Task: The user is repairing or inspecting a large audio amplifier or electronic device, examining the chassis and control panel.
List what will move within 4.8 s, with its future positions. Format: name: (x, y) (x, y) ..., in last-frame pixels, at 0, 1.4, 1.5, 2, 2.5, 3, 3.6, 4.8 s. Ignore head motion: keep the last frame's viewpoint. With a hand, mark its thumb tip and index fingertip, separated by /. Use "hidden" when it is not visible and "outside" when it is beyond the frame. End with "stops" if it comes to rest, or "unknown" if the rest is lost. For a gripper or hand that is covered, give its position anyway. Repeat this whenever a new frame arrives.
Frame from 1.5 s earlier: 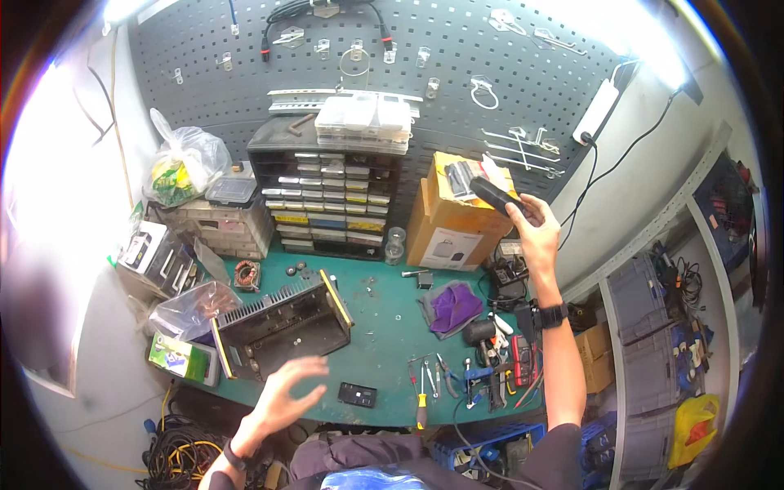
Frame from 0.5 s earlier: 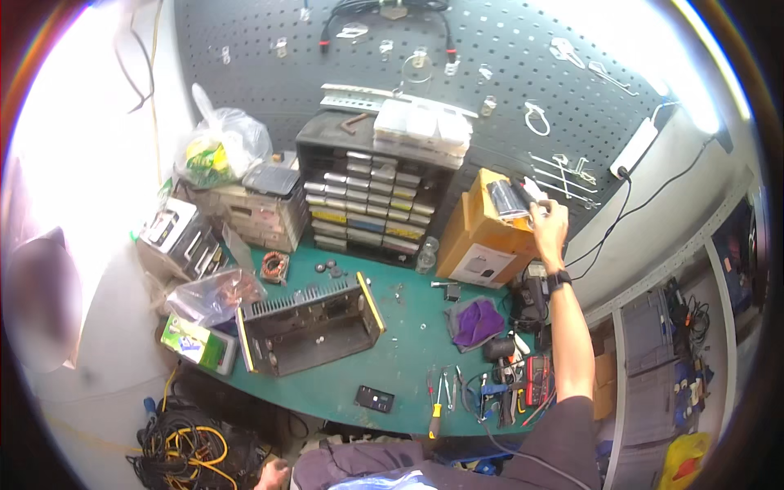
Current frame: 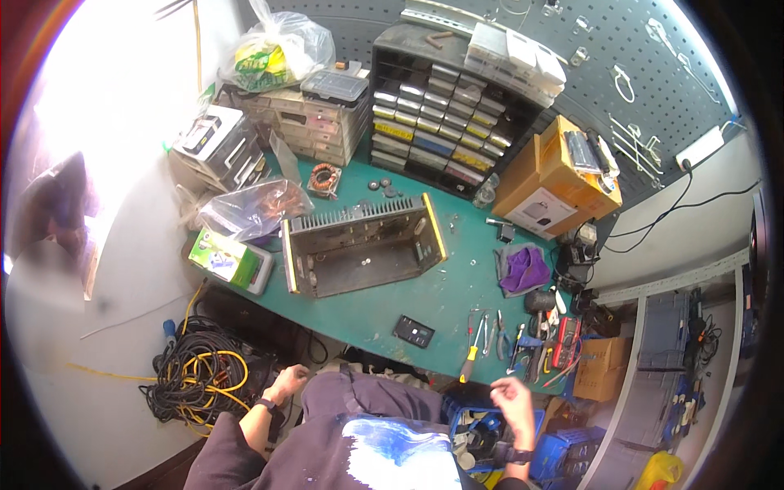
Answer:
left hand: (307, 379)/(306, 372) (288, 378)/(285, 367) (286, 378)/(286, 367) (295, 377)/(293, 368) (292, 374)/(294, 367) stops
right hand: (492, 394)/(493, 386) (421, 423)/(420, 415) (421, 426)/(421, 419) (422, 444)/(421, 442) (415, 438)/(414, 437) stops

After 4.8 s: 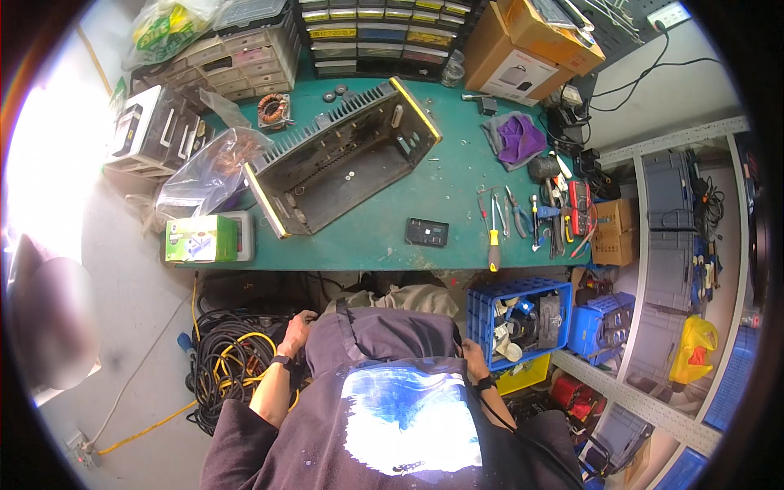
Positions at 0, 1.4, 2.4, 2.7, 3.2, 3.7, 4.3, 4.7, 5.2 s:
black amplifier chassis with gold edges: (343, 159) (343, 159) (343, 159) (343, 159) (343, 159) (329, 159) (316, 163) (312, 164) (330, 160)
left hand: (316, 323)/(315, 315) (419, 332)/(442, 320) (426, 334)/(445, 327) (327, 261)/(328, 246) (277, 203)/(239, 180) (267, 184)/(230, 168) (254, 187)/(221, 170) (252, 186)/(221, 169) (305, 192)/(297, 167)
right hand: (456, 346)/(457, 346) (446, 271)/(438, 277) (443, 271)/(436, 277) (475, 284)/(477, 287) (497, 284)/(502, 278) (484, 261)/(501, 258) (480, 263)/(494, 263) (484, 261)/(495, 259) (502, 269)/(511, 264)

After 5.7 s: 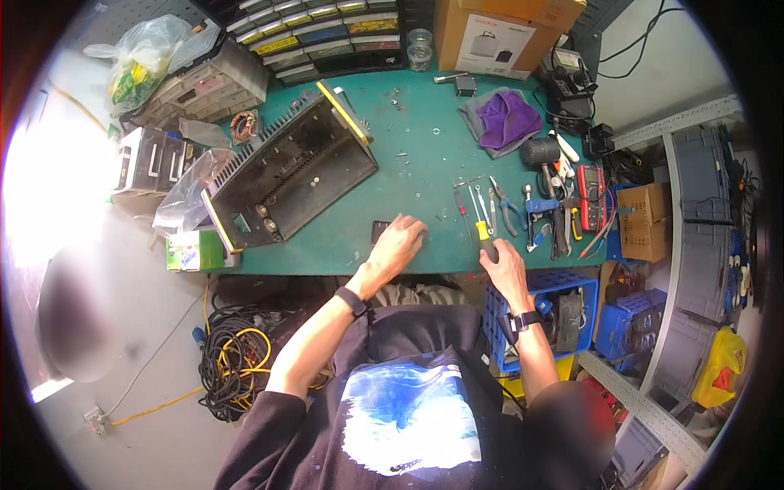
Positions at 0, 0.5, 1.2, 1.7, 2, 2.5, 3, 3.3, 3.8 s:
black amplifier chassis with gold edges: (292, 169) (292, 169) (292, 169) (292, 169) (292, 169) (292, 169) (285, 177) (276, 173) (269, 169)
left hand: (422, 239)/(424, 230) (440, 225)/(442, 213) (450, 231)/(444, 218) (459, 254)/(454, 235) (400, 237)/(396, 219) (287, 224)/(285, 210) (222, 204)/(214, 188) (221, 193)/(207, 179) (214, 186)/(198, 174)
right hand: (483, 253)/(495, 249) (484, 253)/(499, 244) (491, 257)/(495, 247) (479, 255)/(475, 246) (498, 261)/(492, 253) (508, 289)/(512, 278) (507, 285)/(512, 279) (499, 312)/(502, 309) (502, 351)/(500, 353)

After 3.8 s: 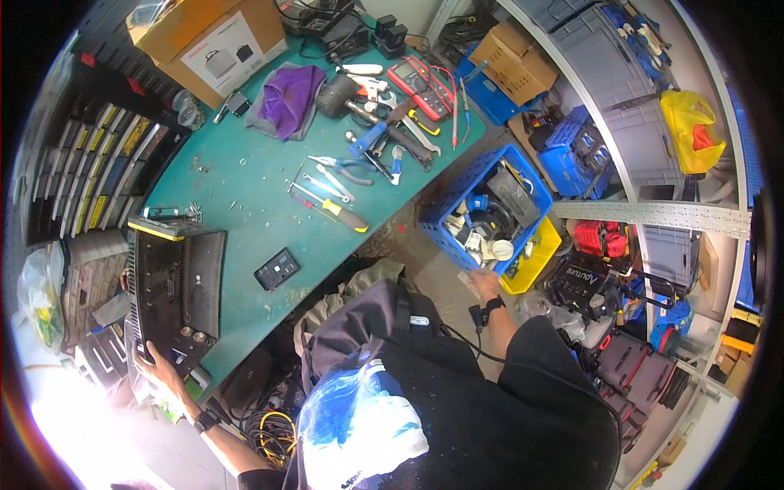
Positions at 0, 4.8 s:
black amplifier chassis with gold edges: (174, 292) (133, 336)
right hand: (470, 271)/(470, 274) (435, 250)/(434, 250)

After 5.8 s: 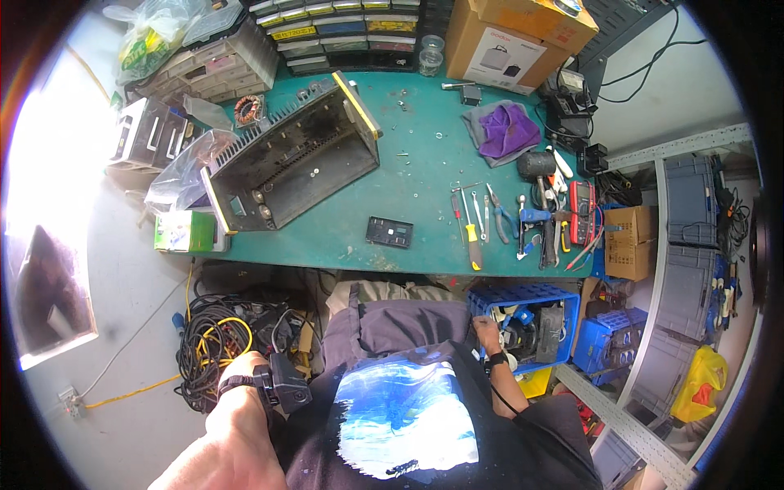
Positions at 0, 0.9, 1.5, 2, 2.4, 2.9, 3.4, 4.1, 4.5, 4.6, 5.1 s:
right hand: (474, 319)/(474, 319) (473, 319)/(472, 320) (473, 320)/(472, 320) (473, 320)/(473, 321) (474, 321)/(472, 319) (483, 318)/(481, 316) (508, 272)/(510, 280) (495, 253)/(498, 260) stops

